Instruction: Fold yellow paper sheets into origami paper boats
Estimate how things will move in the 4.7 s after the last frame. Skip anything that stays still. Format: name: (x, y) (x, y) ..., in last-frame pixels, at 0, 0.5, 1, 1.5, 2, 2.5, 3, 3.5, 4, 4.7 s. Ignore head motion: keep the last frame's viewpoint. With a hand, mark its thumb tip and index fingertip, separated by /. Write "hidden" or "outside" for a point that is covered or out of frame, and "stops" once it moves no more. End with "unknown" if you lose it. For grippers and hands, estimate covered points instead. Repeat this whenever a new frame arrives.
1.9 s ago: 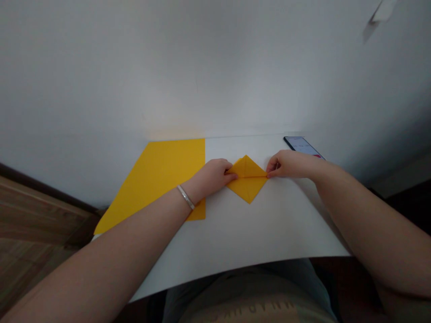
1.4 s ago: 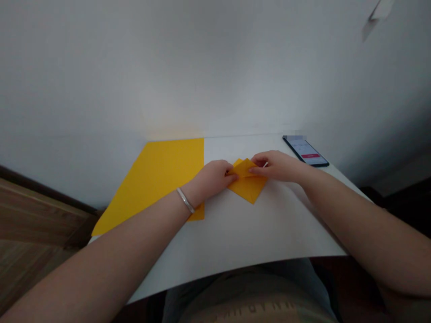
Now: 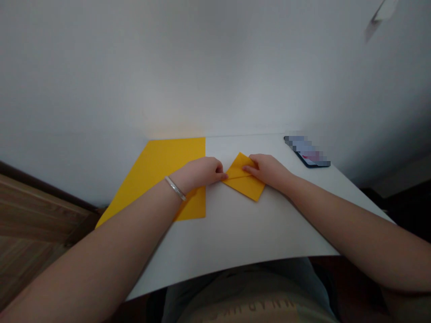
left hand: (227, 176)/(218, 180) (220, 180)/(220, 180) (223, 166)/(226, 166) (242, 180)/(244, 159) (240, 177)/(241, 161) (238, 174)/(242, 160) (240, 173)/(243, 160) stops
right hand: (244, 167)/(250, 170) (245, 168)/(250, 170) (244, 167)/(250, 171) (244, 166)/(248, 166) (248, 166)/(249, 163) (246, 166)/(246, 162) (244, 174)/(244, 164) (244, 174)/(247, 166) (242, 173)/(248, 165) (252, 177)/(257, 173)

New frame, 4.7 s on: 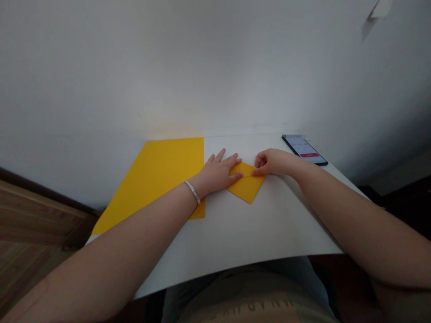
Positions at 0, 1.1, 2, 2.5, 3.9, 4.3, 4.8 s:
folded yellow origami paper: (246, 179) (244, 180) (245, 178) (242, 180) (238, 174) (236, 172) (240, 170)
right hand: (253, 174)/(258, 171) (264, 174)/(273, 174) (243, 175)/(248, 172) (254, 176)/(260, 176) (248, 165)/(250, 166) (244, 169)/(239, 164) (246, 157)/(247, 144)

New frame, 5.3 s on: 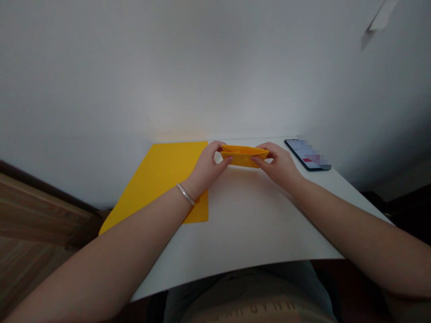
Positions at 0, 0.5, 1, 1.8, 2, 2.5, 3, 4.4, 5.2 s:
folded yellow origami paper: (243, 156) (242, 166) (240, 167) (241, 166) (240, 166) (238, 164) (239, 169) (244, 169) (243, 170)
left hand: (230, 157)/(228, 151) (232, 168)/(234, 167) (226, 171)/(235, 169) (231, 177)/(236, 174) (232, 178)/(234, 175) (229, 174)/(229, 177) (231, 179)/(229, 184) (238, 172)/(232, 171) (227, 176)/(225, 178)
right hand: (252, 157)/(251, 154) (251, 170)/(243, 167) (251, 173)/(242, 170) (252, 176)/(247, 172) (252, 175)/(247, 175) (247, 176)/(242, 176) (250, 176)/(244, 180) (250, 169)/(255, 171) (250, 169)/(255, 171)

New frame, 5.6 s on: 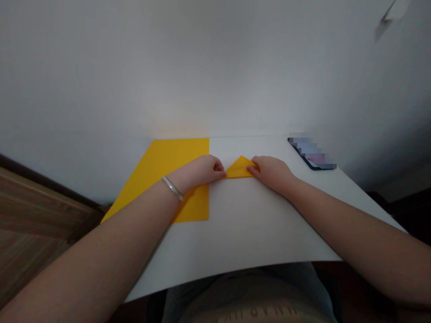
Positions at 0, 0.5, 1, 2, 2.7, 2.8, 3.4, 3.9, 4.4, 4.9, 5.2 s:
left hand: (224, 174)/(221, 177) (218, 178)/(222, 177) (240, 174)/(245, 159) (245, 187)/(247, 163) (243, 188)/(251, 168) unknown
right hand: (248, 167)/(253, 169) (249, 167)/(254, 170) (248, 167)/(253, 169) (248, 163)/(253, 167) (253, 168)/(258, 172) (254, 169)/(261, 175) (259, 175)/(265, 177) (259, 175)/(262, 177) (255, 174)/(264, 180) (258, 176)/(266, 181) (259, 178)/(267, 182)

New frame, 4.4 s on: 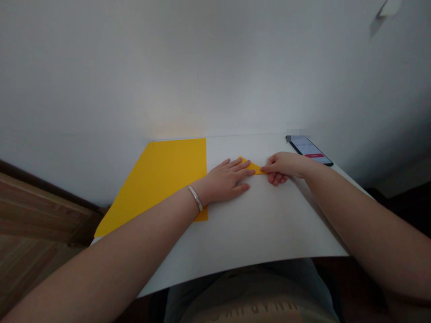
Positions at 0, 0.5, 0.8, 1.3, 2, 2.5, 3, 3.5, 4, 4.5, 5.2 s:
left hand: (249, 186)/(255, 172) (250, 188)/(255, 174) (249, 188)/(257, 175) (249, 187)/(256, 175) (243, 177)/(239, 144) (239, 171)/(236, 169) (237, 172)/(234, 171) (239, 172)/(236, 170) (240, 172)/(237, 169) (238, 173)/(245, 158) (240, 170)/(245, 159)
right hand: (258, 171)/(267, 176) (261, 173)/(269, 177) (262, 174)/(270, 178) (263, 172)/(263, 172) (259, 174)/(260, 174) (264, 174)/(265, 176) (267, 175)/(268, 177) (264, 173)/(270, 175) (263, 172)/(268, 175) (265, 174)/(269, 176) (251, 177)/(245, 180)

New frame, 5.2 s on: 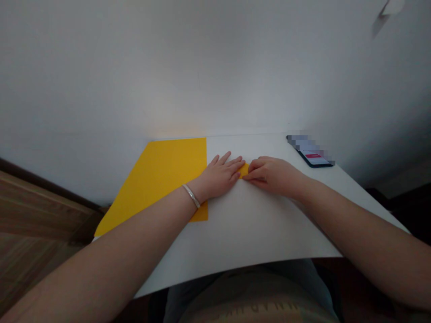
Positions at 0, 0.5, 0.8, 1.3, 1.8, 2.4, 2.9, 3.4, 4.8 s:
left hand: (240, 173)/(245, 162) (239, 176)/(245, 162) (232, 176)/(240, 162) (226, 174)/(238, 162) (227, 175)/(237, 162) (231, 178)/(236, 164) (221, 180)/(231, 166) (219, 175)/(231, 166) (215, 180)/(232, 167)
right hand: (251, 180)/(245, 183) (259, 177)/(256, 181) (267, 177)/(263, 180) (269, 177)/(268, 180) (256, 178)/(251, 179) (257, 180)/(251, 184) (268, 179)/(263, 183) (264, 178)/(262, 179) (262, 175)/(260, 177)

